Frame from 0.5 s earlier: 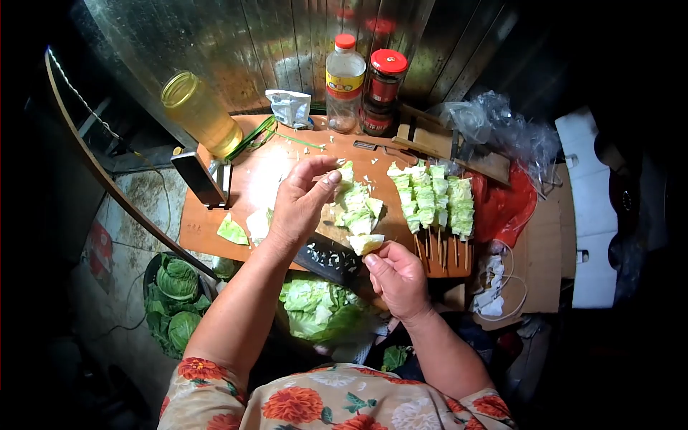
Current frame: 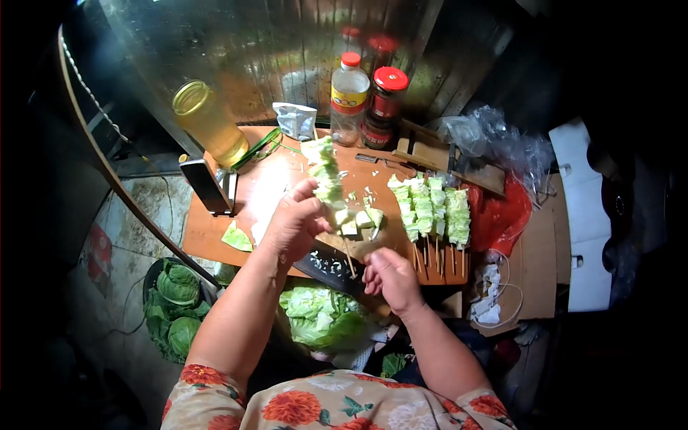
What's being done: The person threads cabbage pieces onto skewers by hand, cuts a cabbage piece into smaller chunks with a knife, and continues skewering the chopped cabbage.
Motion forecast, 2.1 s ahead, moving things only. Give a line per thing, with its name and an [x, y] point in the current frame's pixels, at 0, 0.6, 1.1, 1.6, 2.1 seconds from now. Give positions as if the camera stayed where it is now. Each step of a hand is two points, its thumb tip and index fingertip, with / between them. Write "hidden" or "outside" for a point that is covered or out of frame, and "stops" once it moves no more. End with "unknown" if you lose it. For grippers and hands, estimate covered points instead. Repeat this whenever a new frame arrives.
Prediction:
wooden skewer of cabbage pieces: [327, 183] [247, 153] [278, 162] [279, 164] [272, 165]
dark cleaver knife: [333, 268] [320, 267] [320, 235] [325, 230] [332, 233]
left hand: [325, 203]/[325, 181] [262, 173]/[254, 149] [298, 186]/[288, 166] [302, 187]/[292, 165] [280, 185]/[277, 158]
right hand: [373, 256]/[365, 262] [356, 303]/[355, 276] [345, 283]/[351, 258] [348, 278]/[353, 254] [347, 278]/[355, 260]

